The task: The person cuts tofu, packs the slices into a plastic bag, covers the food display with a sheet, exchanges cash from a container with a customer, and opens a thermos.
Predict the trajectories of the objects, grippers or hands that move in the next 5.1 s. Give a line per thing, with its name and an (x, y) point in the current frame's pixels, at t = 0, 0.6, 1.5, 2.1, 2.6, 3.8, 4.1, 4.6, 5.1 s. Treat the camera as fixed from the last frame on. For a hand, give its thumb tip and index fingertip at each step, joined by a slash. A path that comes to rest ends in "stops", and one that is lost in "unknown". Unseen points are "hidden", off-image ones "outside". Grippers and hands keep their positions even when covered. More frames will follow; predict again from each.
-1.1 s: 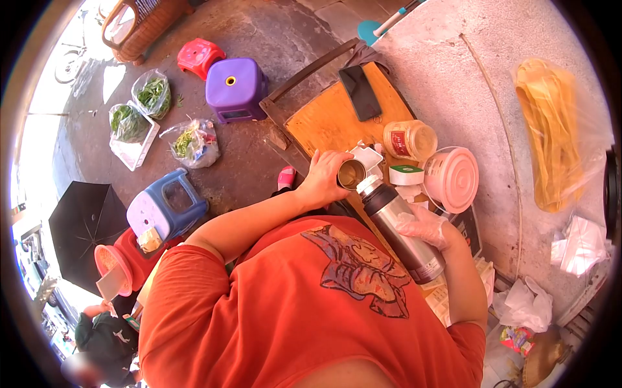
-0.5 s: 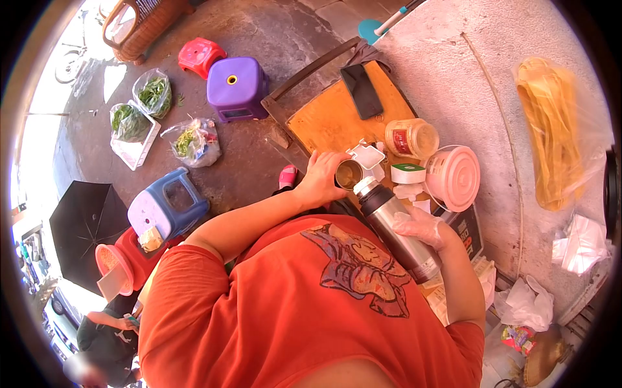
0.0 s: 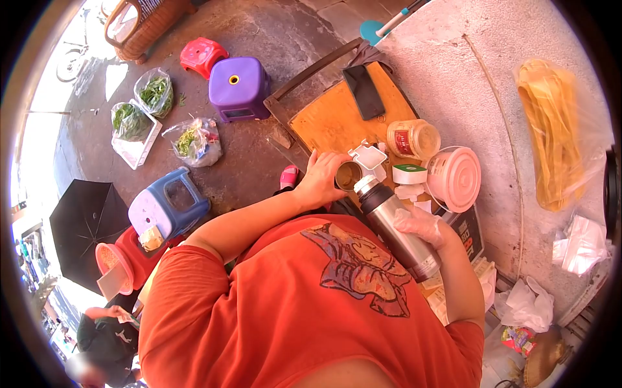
steel thermos with black and white top: (398, 230) (395, 228) (379, 198) (406, 202) (406, 202) (349, 119) stops
small metal thermos cup: (348, 176) (346, 175) (358, 148) (407, 99) (405, 104) stops
black smartphone: (363, 91) (363, 91) (363, 91) (363, 91) (363, 91) (363, 91) (363, 91) (359, 90) (356, 74)
left hand: (347, 192)/(350, 160) (345, 190)/(349, 159) (357, 166)/(361, 130) (403, 110)/(411, 85) (403, 114)/(406, 86) (369, 133)/(345, 100) (372, 143)/(344, 103) (318, 205)/(295, 181) (255, 239)/(249, 230)
right hand: (397, 225)/(385, 209) (397, 223)/(383, 208) (370, 215)/(389, 181) (382, 206)/(417, 180) (377, 205)/(410, 181) (416, 196)/(422, 185) (423, 207)/(426, 199) (375, 93)/(389, 81) (354, 86)/(367, 83)

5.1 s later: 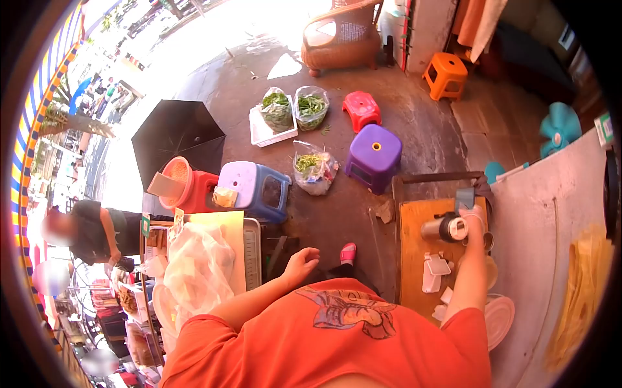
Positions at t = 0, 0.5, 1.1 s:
black smartphone: (465, 201) (420, 152) (216, 180)
left hand: (317, 260)/(318, 252) (382, 184)/(382, 132) (199, 187)/(220, 173)
right hand: (460, 207)/(469, 211) (462, 151)/(468, 159) (362, 214)/(368, 191)

